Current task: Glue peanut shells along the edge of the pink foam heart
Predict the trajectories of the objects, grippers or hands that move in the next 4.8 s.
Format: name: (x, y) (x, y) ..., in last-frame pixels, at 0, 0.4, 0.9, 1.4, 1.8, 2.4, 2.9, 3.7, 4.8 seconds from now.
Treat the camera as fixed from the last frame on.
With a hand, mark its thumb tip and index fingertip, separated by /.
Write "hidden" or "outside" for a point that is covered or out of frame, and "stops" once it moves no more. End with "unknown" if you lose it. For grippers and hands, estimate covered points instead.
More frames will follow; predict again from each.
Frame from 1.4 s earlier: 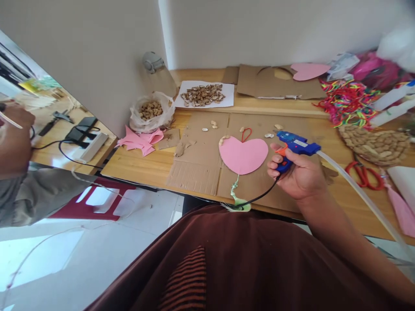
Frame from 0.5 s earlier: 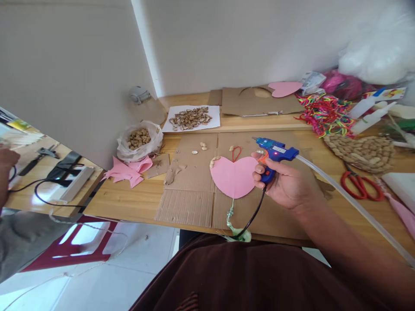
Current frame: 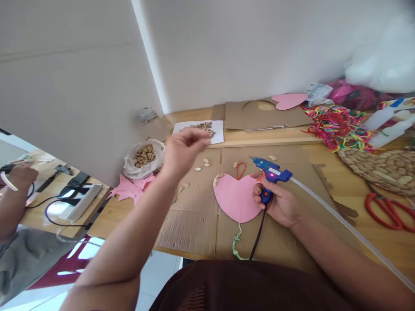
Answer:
blue hot glue gun: (272, 175) (271, 173) (273, 174) (272, 173) (272, 174) (283, 173) (288, 173) (300, 175) (299, 174)
peanut shell: (235, 164) (236, 164) (233, 162) (221, 153) (235, 168) (237, 170) (239, 168) (233, 160) (233, 160)
peanut shell: (265, 169) (265, 169) (265, 169) (265, 169) (265, 169) (265, 169) (265, 169) (263, 161) (256, 160)
left hand: (217, 144)/(215, 143) (238, 161)/(234, 162) (233, 163)/(232, 162) (221, 154)/(222, 154) (234, 168)/(234, 167) (227, 160)/(233, 161) (234, 167)/(237, 167) (260, 163)/(263, 165) (252, 163)/(258, 165)
right hand: (261, 180)/(254, 176) (260, 179)/(253, 176) (262, 179)/(254, 176) (261, 180)/(253, 176) (261, 180)/(254, 176) (272, 179)/(262, 175) (278, 179)/(267, 175) (293, 178)/(278, 177) (291, 178)/(277, 177)

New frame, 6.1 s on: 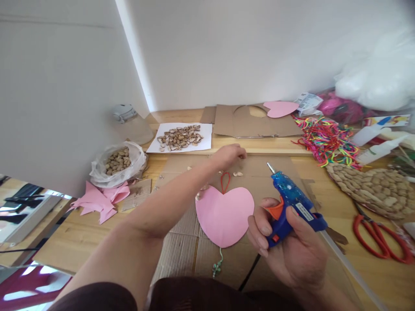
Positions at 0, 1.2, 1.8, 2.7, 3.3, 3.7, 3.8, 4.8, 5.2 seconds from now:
blue hot glue gun: (294, 206) (286, 203) (285, 202) (280, 201) (273, 202) (275, 205) (276, 205) (251, 240) (234, 282)
peanut shell: (244, 155) (222, 160) (216, 165) (215, 166) (211, 169) (207, 184) (206, 189) outside outside
left hand: (237, 159)/(243, 160) (219, 161)/(222, 160) (215, 162)/(219, 162) (213, 166)/(216, 166) (209, 168)/(211, 167) (213, 168)/(213, 168) (212, 167)/(213, 167) (193, 283)/(202, 263) outside/(202, 307)
right hand: (286, 207)/(268, 206) (279, 207)/(264, 203) (273, 205)/(260, 202) (268, 207)/(255, 203) (262, 206)/(250, 202) (264, 208)/(251, 203) (264, 208)/(251, 203) (220, 260)/(219, 241) (202, 309)/(203, 276)

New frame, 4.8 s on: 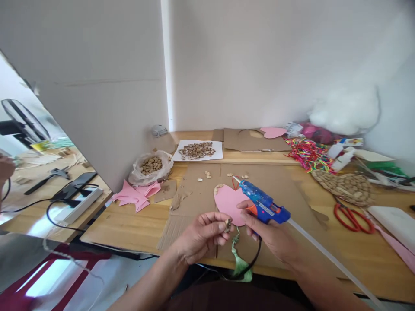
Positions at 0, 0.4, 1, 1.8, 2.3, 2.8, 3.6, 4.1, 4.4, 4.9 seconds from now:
blue hot glue gun: (261, 201) (253, 223) (276, 242) (283, 276) (285, 290) (283, 306) outside (279, 310) outside (277, 307)
peanut shell: (229, 225) (232, 250) (216, 249) (211, 252) (210, 257) stops
left hand: (227, 225)/(229, 221) (230, 252)/(232, 248) (214, 261)/(216, 248) (205, 258)/(211, 247) (205, 260)/(210, 249) (205, 262)/(210, 251) stops
right hand: (243, 213)/(239, 209) (235, 237)/(231, 228) (256, 261)/(249, 249) (270, 301)/(256, 280) outside/(255, 286) outside outside outside outside outside

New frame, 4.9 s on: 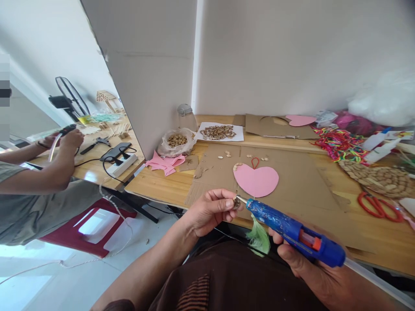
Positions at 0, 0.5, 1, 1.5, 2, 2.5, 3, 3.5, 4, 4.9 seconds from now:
blue hot glue gun: (295, 233) (294, 233) (293, 233) (294, 232) (293, 231) (292, 230) (291, 229) (289, 231) (298, 237) (287, 240)
peanut shell: (236, 203) (236, 203) (237, 203) (237, 203) (236, 202) (235, 201) (234, 200) (233, 199) (231, 195) (229, 195)
left hand: (234, 204)/(235, 201) (235, 203)/(236, 201) (234, 204)/(236, 201) (234, 204)/(236, 202) (233, 202)/(236, 202) (233, 202)/(235, 201) (233, 202)/(235, 201) (231, 201)/(233, 197) (229, 198)/(231, 194) (227, 199)/(229, 193)
right hand: (278, 242)/(278, 246) (277, 242)/(284, 251) (276, 239)/(284, 251) (277, 238)/(285, 252) (277, 238)/(283, 249) (277, 238)/(278, 244) (276, 239)/(280, 247) (274, 241)/(279, 247) (276, 246)/(276, 244) (272, 248)/(270, 251)

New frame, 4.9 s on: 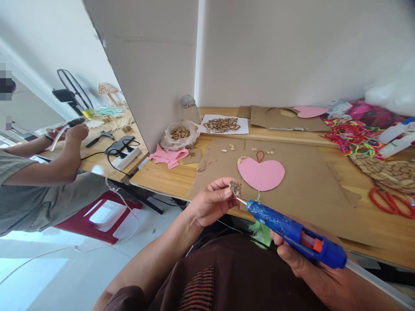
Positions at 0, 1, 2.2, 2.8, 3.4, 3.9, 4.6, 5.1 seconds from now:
blue hot glue gun: (296, 234) (297, 233) (298, 232) (298, 231) (297, 232) (297, 231) (297, 229) (361, 202)
right hand: (279, 241)/(276, 244) (279, 242)/(280, 246) (279, 239)/(287, 249) (279, 238)/(278, 240) (278, 238)/(286, 249) (279, 238)/(285, 247) (277, 238)/(285, 246) (342, 211)/(305, 206)

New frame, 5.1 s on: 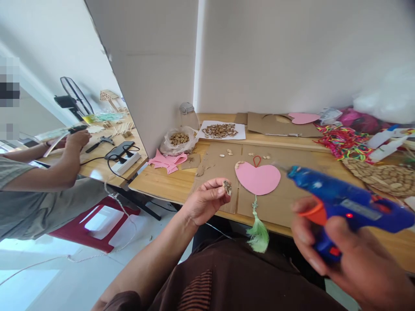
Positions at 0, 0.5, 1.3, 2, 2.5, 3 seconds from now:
blue hot glue gun: (344, 203) (406, 100) (295, 162) (292, 161) stops
peanut shell: (228, 187) (226, 160) (250, 161) stops
left hand: (225, 190)/(226, 187) (230, 163)/(226, 160) (247, 160)/(252, 162) (250, 160)/(252, 164) stops
right hand: (327, 211)/(296, 208) (378, 106)/(342, 121) (286, 161)/(278, 167) (282, 163)/(276, 169) stops

